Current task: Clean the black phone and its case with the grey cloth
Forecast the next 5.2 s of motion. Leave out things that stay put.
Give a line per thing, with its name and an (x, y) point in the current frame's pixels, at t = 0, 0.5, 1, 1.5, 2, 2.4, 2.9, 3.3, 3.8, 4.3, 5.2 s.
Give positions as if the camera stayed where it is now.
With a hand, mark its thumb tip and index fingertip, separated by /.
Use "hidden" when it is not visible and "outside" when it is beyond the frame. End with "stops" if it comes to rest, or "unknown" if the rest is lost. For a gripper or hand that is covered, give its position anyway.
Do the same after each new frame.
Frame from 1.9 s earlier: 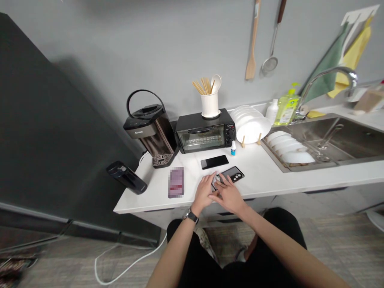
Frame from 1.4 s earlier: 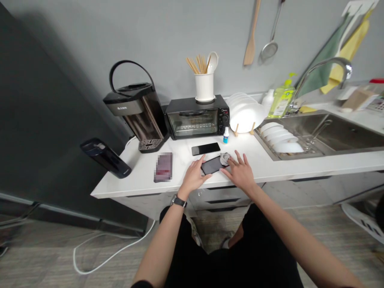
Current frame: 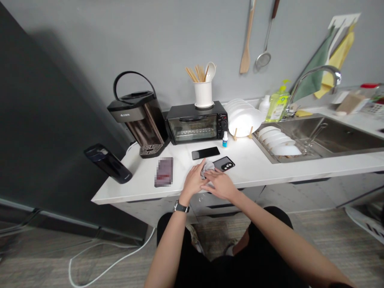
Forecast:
grey cloth: (208, 168) (220, 161) (210, 168) (216, 161) (215, 165) (208, 167) (222, 160) (206, 168) (220, 160) (210, 169) (217, 166)
right hand: (203, 184)/(203, 175) (221, 172)/(223, 163) (213, 179)/(211, 175) (209, 172)/(213, 164) (220, 174)/(220, 168) (201, 180)/(204, 171) (222, 170)/(225, 163) (200, 183)/(201, 174) (221, 169)/(223, 162) (210, 182)/(209, 177) (222, 175)/(221, 169)

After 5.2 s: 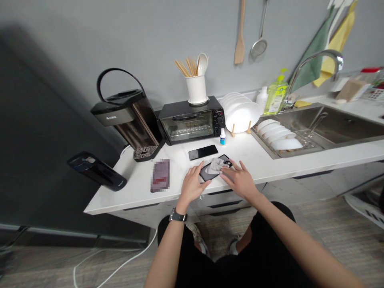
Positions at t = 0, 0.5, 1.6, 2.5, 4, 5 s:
grey cloth: (215, 166) (204, 172) (222, 161) (207, 170) (211, 165) (205, 171)
right hand: (221, 176)/(220, 170) (201, 184)/(201, 178) (225, 168)/(225, 163) (211, 179)/(210, 171) (212, 174)/(213, 166) (211, 180)/(209, 173)

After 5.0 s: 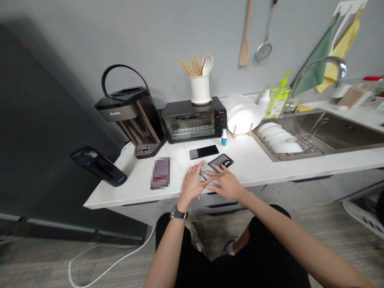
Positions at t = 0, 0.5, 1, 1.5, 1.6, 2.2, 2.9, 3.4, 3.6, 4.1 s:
black phone case: (217, 166) (216, 166) (215, 167) (214, 166) (213, 166) (207, 163) (215, 164) (210, 167) stops
grey cloth: (205, 170) (210, 166) (213, 162) (220, 157) (232, 156) (236, 157) (216, 160) (215, 158) (208, 162) (214, 159)
left hand: (210, 178)/(205, 161) (210, 178)/(205, 161) (210, 179)/(204, 160) (210, 178)/(202, 159) (211, 178)/(201, 160) (199, 171)/(197, 169) (201, 175)/(204, 174) (205, 172)/(204, 173) stops
right hand: (211, 179)/(209, 172) (211, 172)/(210, 167) (214, 171)/(214, 163) (230, 155)/(227, 155) (238, 151)/(235, 153) (242, 150)/(239, 150) (207, 172)/(198, 165) (218, 158)/(217, 158) (211, 163)/(209, 163) (212, 164)/(215, 158)

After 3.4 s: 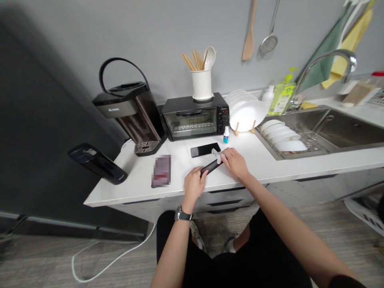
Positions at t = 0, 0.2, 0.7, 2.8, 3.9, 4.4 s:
black phone case: (212, 166) (210, 167) (212, 166) hidden (212, 165) (220, 162)
grey cloth: (217, 156) (210, 160) (216, 158) (202, 169) (221, 156) (205, 172)
right hand: (220, 157)/(219, 156) (213, 162)/(210, 161) (213, 163)/(217, 157) (193, 187)/(193, 170) (215, 162)/(217, 153) (203, 181)/(202, 166)

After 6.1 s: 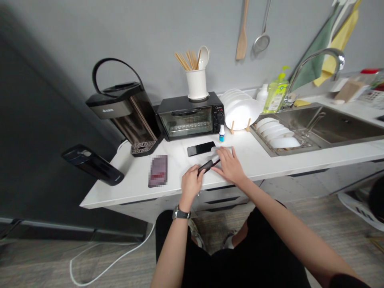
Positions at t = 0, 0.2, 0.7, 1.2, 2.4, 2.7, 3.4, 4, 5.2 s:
black phone case: (209, 164) (209, 164) (216, 157) (209, 164) (214, 157) (210, 163) (210, 163) (209, 167) (218, 159)
grey cloth: (216, 154) (217, 152) (198, 169) (215, 154) (197, 174) (219, 154) (214, 155) (208, 163) (197, 174)
right hand: (210, 167)/(214, 152) (205, 168)/(215, 150) (196, 160)/(200, 163) (216, 146)/(216, 153) (193, 168)/(190, 166) (219, 148)/(216, 152) (216, 151)/(214, 155) (210, 158)/(210, 161) (196, 167)/(193, 166)

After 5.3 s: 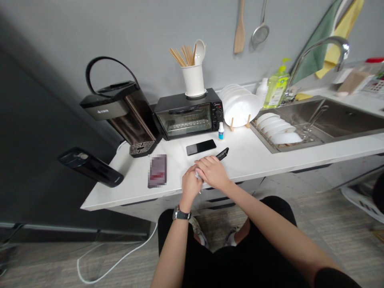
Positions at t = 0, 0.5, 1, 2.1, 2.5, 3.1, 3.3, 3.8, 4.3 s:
black phone case: (220, 156) (207, 167) (210, 161) (215, 151) (213, 161) (214, 152) (213, 159) (215, 154) (213, 163)
grey cloth: (198, 174) (208, 159) (220, 148) (219, 132) (204, 151) (212, 137) (205, 146) (208, 142) (200, 153)
left hand: (198, 172)/(202, 169) (203, 168)/(203, 170) (204, 167)/(202, 171) (212, 157)/(213, 155) (211, 157)/(212, 162) (212, 156)/(214, 155) (211, 157)/(214, 159) (213, 156)/(215, 154) (211, 158)/(214, 158)
right hand: (196, 169)/(194, 165) (209, 155)/(203, 155) (222, 143)/(221, 150) (231, 134)/(225, 144) (203, 148)/(207, 152) (216, 130)/(221, 144) (205, 142)/(208, 150) (215, 133)/(216, 144) (201, 147)/(202, 150)

